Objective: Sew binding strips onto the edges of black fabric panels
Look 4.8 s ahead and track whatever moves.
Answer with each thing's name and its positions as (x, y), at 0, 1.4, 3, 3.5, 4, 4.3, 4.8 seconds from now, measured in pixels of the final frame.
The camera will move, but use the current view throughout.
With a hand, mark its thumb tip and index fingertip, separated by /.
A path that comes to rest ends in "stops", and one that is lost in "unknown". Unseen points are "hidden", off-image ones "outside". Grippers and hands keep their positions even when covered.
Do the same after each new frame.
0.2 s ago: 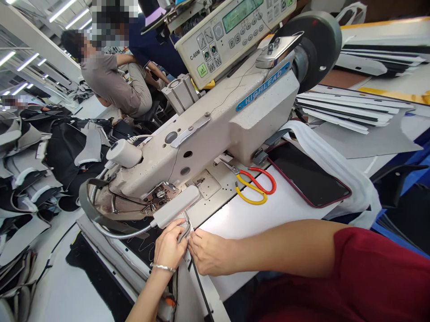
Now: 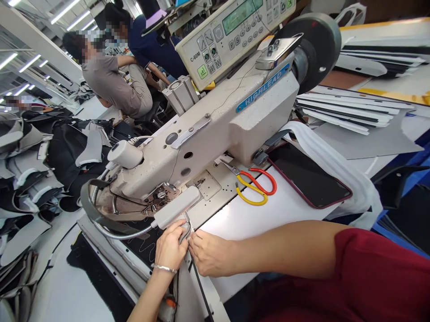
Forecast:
gray binding strip with black edge: (210, 292) (212, 288) (214, 275) (250, 282) (202, 269) (166, 260) (218, 276)
black fabric panel with gray trim: (121, 264) (122, 257) (112, 285) (111, 275) (113, 271) (111, 280) (111, 280)
left hand: (182, 238)/(188, 237) (177, 238)/(177, 234) (177, 244)/(181, 243) (178, 243)/(180, 242) (179, 242)/(182, 240) (204, 292)/(197, 254) (158, 276)/(161, 275)
right hand: (199, 260)/(199, 256) (207, 265)/(210, 265) (207, 219)/(210, 229) (214, 231)/(214, 235) unknown

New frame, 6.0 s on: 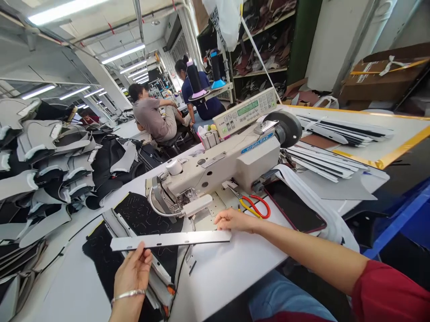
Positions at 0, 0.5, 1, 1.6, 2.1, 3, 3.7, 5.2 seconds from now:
gray binding strip with black edge: (171, 240) (219, 262) (231, 277) (217, 285) (213, 288) (213, 286) (213, 287) (210, 290)
right hand: (221, 228)/(215, 226) (213, 240)/(211, 247) (218, 259)/(218, 261) (207, 257)/(211, 260) (204, 259)/(208, 262) (205, 262)/(210, 265) (204, 260)/(208, 263) (204, 261)/(204, 262)

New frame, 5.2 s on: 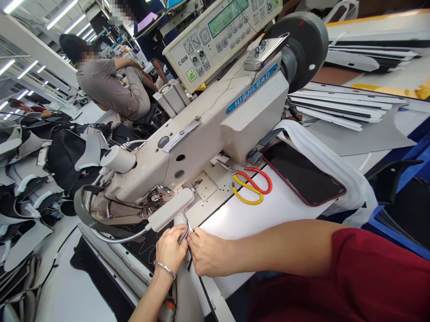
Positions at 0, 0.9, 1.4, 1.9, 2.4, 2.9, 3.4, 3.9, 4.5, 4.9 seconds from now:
gray binding strip with black edge: (210, 290) (204, 274) (204, 278) (204, 279) (206, 279) (204, 273) (189, 237) (188, 241) (205, 287) (206, 284)
black fabric panel with gray trim: (122, 267) (122, 262) (122, 265) (122, 263) (124, 262) (122, 266) (105, 262) (100, 267) (114, 270) (116, 266)
left hand: (183, 238)/(188, 234) (181, 236)/(187, 230) (181, 233)/(186, 227) (182, 233)/(187, 227) (182, 233)/(187, 230) (182, 230)/(187, 224) (174, 239)/(175, 230) (171, 250)/(182, 240) (177, 245)/(184, 249) (180, 243)/(187, 246)
right hand: (200, 258)/(200, 258) (196, 255)/(197, 251) (193, 254)/(194, 249) (195, 255)/(196, 251) (198, 254)/(198, 253) (196, 249)/(196, 247) (191, 252)/(194, 252) (176, 287)/(182, 281) (201, 265)/(202, 263) (201, 266)/(204, 265)

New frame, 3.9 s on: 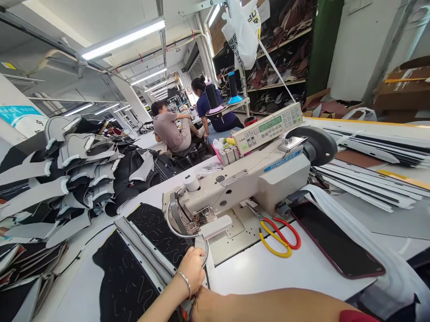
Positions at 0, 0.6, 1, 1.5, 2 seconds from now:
gray binding strip with black edge: (210, 273) outside outside (221, 318) outside
black fabric panel with gray trim: (144, 259) (152, 267) (155, 264) (152, 264) (158, 262)
left hand: (198, 271)/(207, 268) (202, 270)/(207, 277) (206, 269)/(210, 276) (206, 257)/(211, 265) (206, 275)/(210, 278)
right hand: (192, 319)/(199, 315) (222, 302)/(222, 302) (221, 304)/(224, 306) (218, 292)/(218, 291) (224, 311)/(226, 313)

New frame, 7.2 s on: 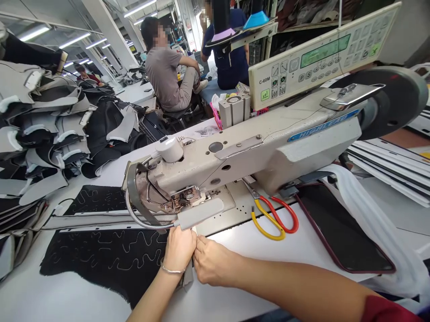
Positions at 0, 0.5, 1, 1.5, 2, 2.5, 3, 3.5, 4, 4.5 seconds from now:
gray binding strip with black edge: (194, 255) (194, 256) (194, 252) (195, 239) stops
left hand: (189, 229)/(190, 223) (188, 228)/(191, 218) (187, 228)/(190, 218) (189, 235)/(193, 221) (180, 211)/(180, 216) (179, 213)/(179, 215) (182, 212)/(184, 214) (182, 217)/(187, 214) (179, 216)/(183, 214) (186, 255)/(189, 237)

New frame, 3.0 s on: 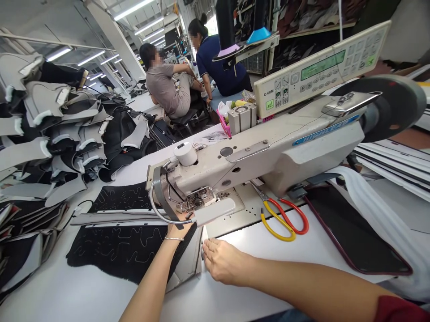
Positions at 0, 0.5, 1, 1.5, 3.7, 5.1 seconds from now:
gray binding strip with black edge: (204, 238) (205, 238) (206, 237) (207, 237) (202, 228) (204, 224)
black fabric panel with gray trim: (131, 231) (128, 228) (130, 230) (134, 232) (126, 223) (126, 218)
left hand: (194, 213)/(195, 215) (193, 218)/(198, 216) (192, 217)/(195, 215) (200, 253)/(201, 237) (199, 226)/(207, 224) (194, 228)/(199, 222)

